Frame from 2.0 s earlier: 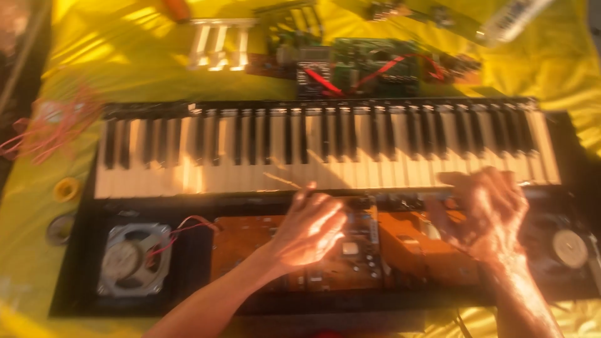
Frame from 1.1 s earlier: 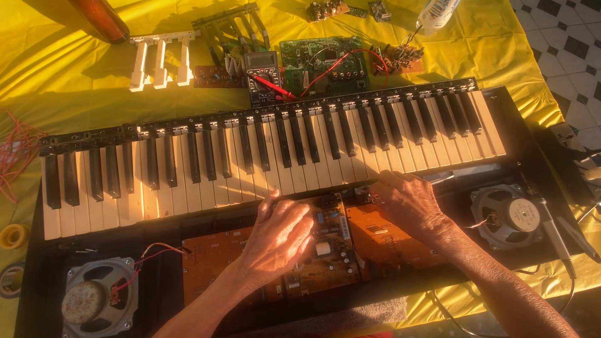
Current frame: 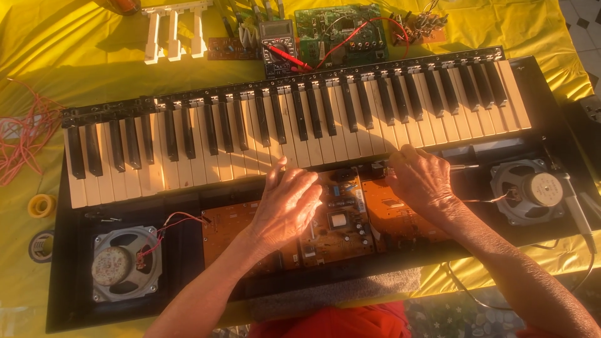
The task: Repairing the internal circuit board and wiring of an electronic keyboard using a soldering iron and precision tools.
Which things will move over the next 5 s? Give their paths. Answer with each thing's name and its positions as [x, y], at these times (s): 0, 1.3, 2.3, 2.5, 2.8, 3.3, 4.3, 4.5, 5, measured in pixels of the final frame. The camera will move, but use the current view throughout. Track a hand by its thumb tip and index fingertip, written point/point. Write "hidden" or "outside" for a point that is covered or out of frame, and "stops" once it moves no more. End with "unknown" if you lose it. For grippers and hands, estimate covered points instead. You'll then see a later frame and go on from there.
slim screwdriver with yellowish handle: [453, 168] [449, 165] [448, 155] [434, 158] [440, 149] [432, 154] [418, 158] [420, 160] [421, 167]
left hand: [319, 199]/[314, 194] [351, 188]/[360, 186] [340, 201]/[348, 200] [343, 205]/[343, 200] [340, 214]/[342, 195] [341, 213]/[344, 190] [330, 198]/[330, 195] stops
right hand: [388, 175]/[399, 170] [362, 200]/[367, 194] [386, 184]/[385, 177] [377, 185]/[377, 178] [381, 170]/[384, 169] [378, 181]/[376, 174] [367, 180]/[368, 179] [368, 181]/[371, 181] [369, 185]/[372, 186]

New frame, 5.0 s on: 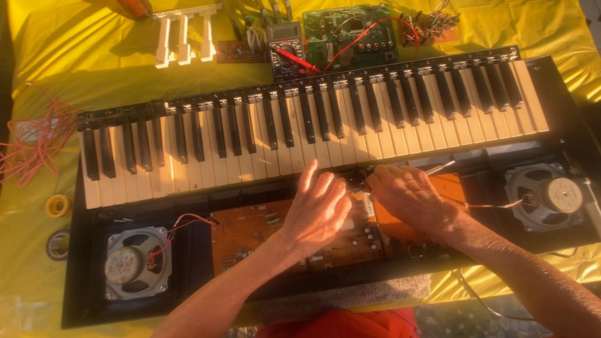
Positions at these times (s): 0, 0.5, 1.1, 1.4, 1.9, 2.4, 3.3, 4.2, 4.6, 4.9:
right hand: [378, 188]/[381, 188] [380, 188]/[386, 192] [392, 184]/[380, 187] [395, 183]/[383, 188] [390, 182]/[381, 182] [378, 186]/[381, 185] [372, 183]/[379, 188] [380, 187]/[378, 184] [375, 183]/[382, 185] [379, 187]/[383, 181]

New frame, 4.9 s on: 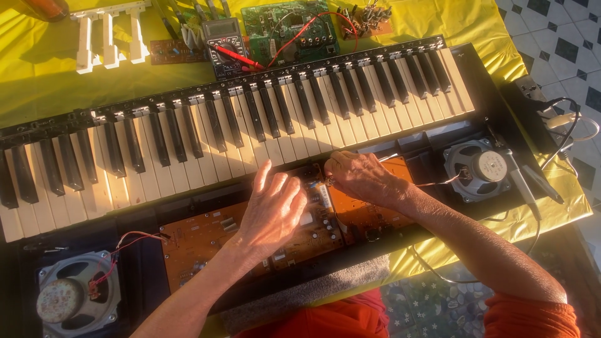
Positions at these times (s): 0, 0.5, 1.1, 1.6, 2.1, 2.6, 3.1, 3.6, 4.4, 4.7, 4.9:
slim screwdriver with yellowish handle: [382, 159] [379, 153] [380, 157] [381, 157] [397, 150] [339, 171] [343, 166] [371, 160] [352, 178] stops
left hand: [294, 202]/[295, 198] [294, 202]/[294, 199] [293, 201]/[294, 197] [292, 198]/[293, 197] [295, 198]/[296, 193] [309, 197]/[315, 183] [322, 190]/[326, 172] [316, 189]/[320, 183] [317, 176]/[317, 180] stops
right hand: [334, 178]/[337, 172] [335, 181]/[331, 173] [332, 180]/[333, 176] [335, 177]/[336, 171] [328, 179]/[333, 170] [334, 178]/[336, 166] [336, 174]/[338, 164] [367, 167]/[367, 154] [364, 189]/[359, 169] [359, 188]/[355, 172] [359, 188]/[355, 176]

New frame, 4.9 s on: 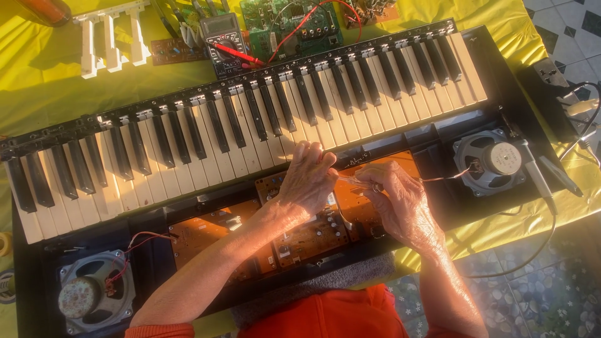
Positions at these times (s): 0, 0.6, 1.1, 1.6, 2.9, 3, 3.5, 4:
slim screwdriver with yellowish handle: [352, 180] [349, 178] [349, 169] [346, 170] [339, 182] [341, 180] [343, 173] [345, 174]
left hand: [323, 175]/[323, 180] [324, 178]/[324, 181] [350, 181]/[338, 178] [349, 182]/[342, 172] [357, 189]/[346, 183] [357, 187]/[344, 184] [352, 184]/[337, 179] [348, 184]/[333, 184]
right hand: [363, 189]/[359, 178] [358, 185]/[359, 161] [338, 175]/[349, 160] [338, 169]/[355, 163] [341, 194]/[337, 177] [346, 194]/[339, 178] [335, 180]/[343, 168] [335, 182]/[340, 170]

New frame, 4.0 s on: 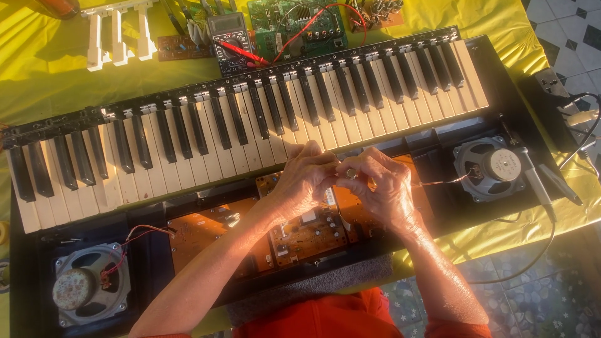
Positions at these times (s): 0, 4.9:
slim screwdriver with yellowish handle: [346, 174] outside
left hand: [348, 185]/[334, 184] [409, 246]/[407, 250]
right hand: [336, 182]/[342, 169] outside

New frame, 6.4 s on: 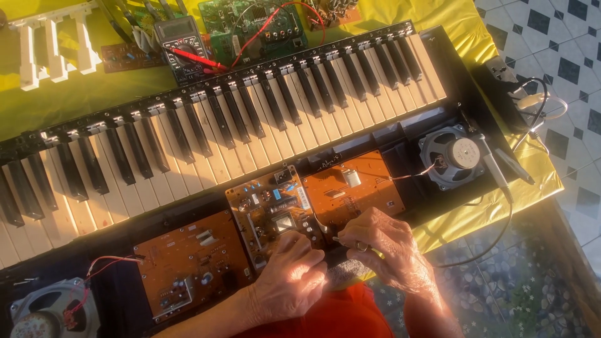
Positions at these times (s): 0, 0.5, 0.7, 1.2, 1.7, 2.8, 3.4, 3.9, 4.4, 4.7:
slim screwdriver with yellowish handle: [359, 245] [351, 244] [353, 245] [349, 246] [347, 247] [381, 157] [389, 149] [379, 145] [375, 145] [374, 147]
left hand: [319, 274]/[319, 276] [324, 273]/[321, 273] [323, 267]/[320, 274] [318, 266]/[317, 274] [322, 263]/[322, 269] [329, 268]/[319, 276] [327, 265]/[322, 271] stops
right hand: [347, 252]/[344, 235] [347, 248]/[339, 235] [347, 245]/[339, 239] [353, 254]/[345, 242] [354, 264]/[341, 254] [402, 161]/[390, 166] [335, 158]/[348, 171] [332, 154]/[334, 164] [332, 159]/[335, 159] [325, 159]/[326, 161]

